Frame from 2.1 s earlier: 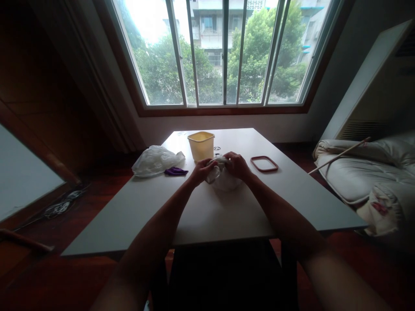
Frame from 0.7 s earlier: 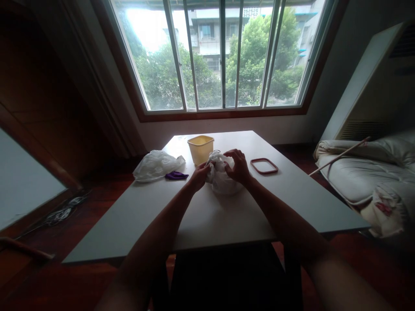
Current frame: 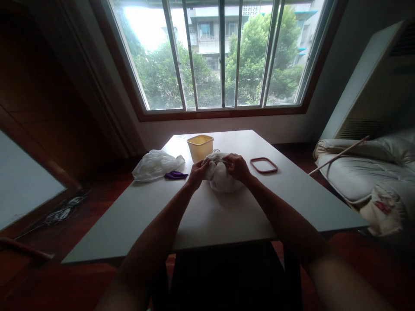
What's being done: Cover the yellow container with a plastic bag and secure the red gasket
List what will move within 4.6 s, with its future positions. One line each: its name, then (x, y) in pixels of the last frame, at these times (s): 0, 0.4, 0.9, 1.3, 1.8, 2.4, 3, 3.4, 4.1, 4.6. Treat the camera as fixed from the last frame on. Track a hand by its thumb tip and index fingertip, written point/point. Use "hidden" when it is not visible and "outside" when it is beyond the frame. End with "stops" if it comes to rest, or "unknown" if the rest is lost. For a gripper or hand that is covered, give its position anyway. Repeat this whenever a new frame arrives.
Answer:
left hand: (211, 161)/(214, 162) (213, 162)/(212, 158) (214, 165)/(217, 160) (215, 164)/(217, 157) (213, 164)/(211, 161) (212, 162)/(207, 163) (206, 160)/(201, 164) (198, 160)/(195, 160) (216, 176)/(212, 165) (201, 169)/(206, 163)
right hand: (224, 163)/(221, 161) (226, 163)/(224, 163) (224, 165)/(221, 162) (218, 167)/(219, 162) (221, 163)/(223, 167) (228, 157)/(230, 161) (241, 151)/(240, 154) (247, 149)/(246, 151) (234, 155)/(237, 158) (238, 152)/(241, 155)

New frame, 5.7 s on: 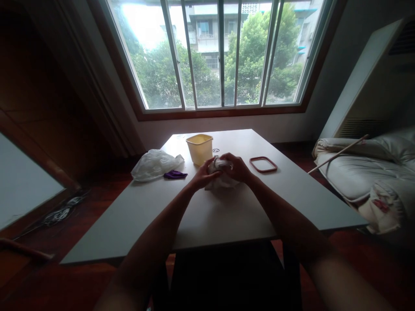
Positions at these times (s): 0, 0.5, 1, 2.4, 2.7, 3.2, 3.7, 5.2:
white plastic bag: (222, 175) (218, 176) (221, 176) (216, 179) (216, 178) (217, 177) (215, 176) (212, 175)
left hand: (220, 173)/(218, 160) (213, 172)/(217, 168) (220, 176)/(219, 176) (219, 172)/(217, 169) (218, 173)/(216, 165) (217, 173)/(217, 171) (218, 173)/(210, 157) (216, 168)/(210, 167)

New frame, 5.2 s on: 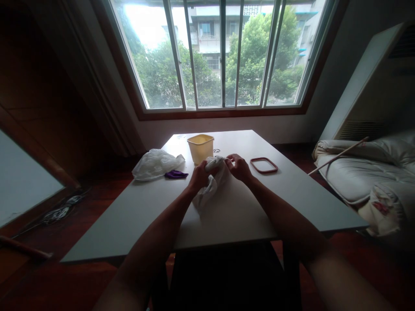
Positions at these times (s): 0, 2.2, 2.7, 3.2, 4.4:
white plastic bag: (214, 175) (258, 161) (267, 158) stops
purple cloth: (176, 175) hidden (211, 173) (221, 175) (226, 166)
right hand: (227, 160)/(226, 160) (266, 157)/(272, 147) (221, 169)/(218, 162) (220, 167)/(220, 167) (224, 160)/(226, 162)

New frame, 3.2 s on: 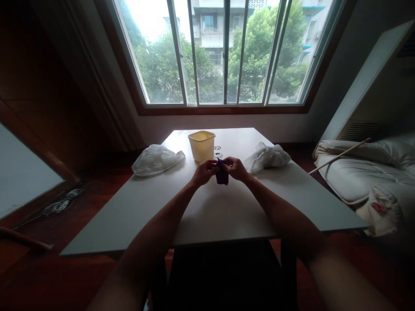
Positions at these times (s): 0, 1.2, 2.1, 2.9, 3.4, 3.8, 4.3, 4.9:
purple cloth: (222, 173) (227, 164) (223, 165) (220, 166) (225, 167) (221, 169) (237, 158) (241, 157)
left hand: (220, 169)/(218, 163) (222, 173)/(216, 158) (212, 161)/(214, 167) (212, 160)/(211, 158) (217, 166)/(218, 160) (217, 164)/(217, 162) (205, 150)/(183, 142) (210, 150)/(199, 139)
right hand: (220, 164)/(220, 165) (225, 158)/(226, 159) (228, 155)/(225, 155) (222, 161)/(223, 157) (230, 156)/(229, 156) (221, 171)/(222, 170) (237, 152)/(237, 157) (239, 152)/(240, 156)

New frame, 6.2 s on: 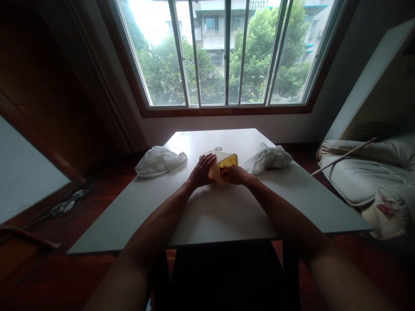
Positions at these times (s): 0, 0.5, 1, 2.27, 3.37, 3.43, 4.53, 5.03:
purple cloth: (224, 171) (225, 172) (231, 173) (222, 165) hidden hidden (227, 159) (227, 160)
right hand: (225, 178)/(221, 178) (221, 178)/(219, 177) (229, 182)/(228, 181) (218, 166)/(220, 172) unknown

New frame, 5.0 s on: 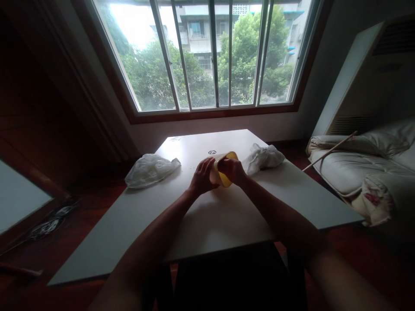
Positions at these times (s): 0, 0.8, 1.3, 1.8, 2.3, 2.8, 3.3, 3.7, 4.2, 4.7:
purple cloth: (222, 164) (225, 158) (230, 155) (224, 173) (226, 163) (225, 175) (225, 173) (225, 172) (253, 152) (240, 153)
yellow plastic container: (221, 169) (220, 167) (217, 164) (219, 171) (217, 168) (221, 173) (221, 173) (217, 165) (216, 163) (215, 162)
left hand: (219, 182)/(215, 159) (220, 183)/(212, 155) (216, 180)/(207, 153) (216, 185)/(213, 158) (214, 183)/(209, 156) (217, 187)/(215, 161) (217, 186)/(215, 159) (214, 182)/(206, 155) (213, 179)/(201, 155) (213, 178)/(199, 154)
right hand: (223, 161)/(222, 160) (223, 158)/(221, 158) (233, 160)/(225, 156) (226, 181)/(223, 181) (234, 173)/(226, 172) (223, 179)/(221, 177) unknown

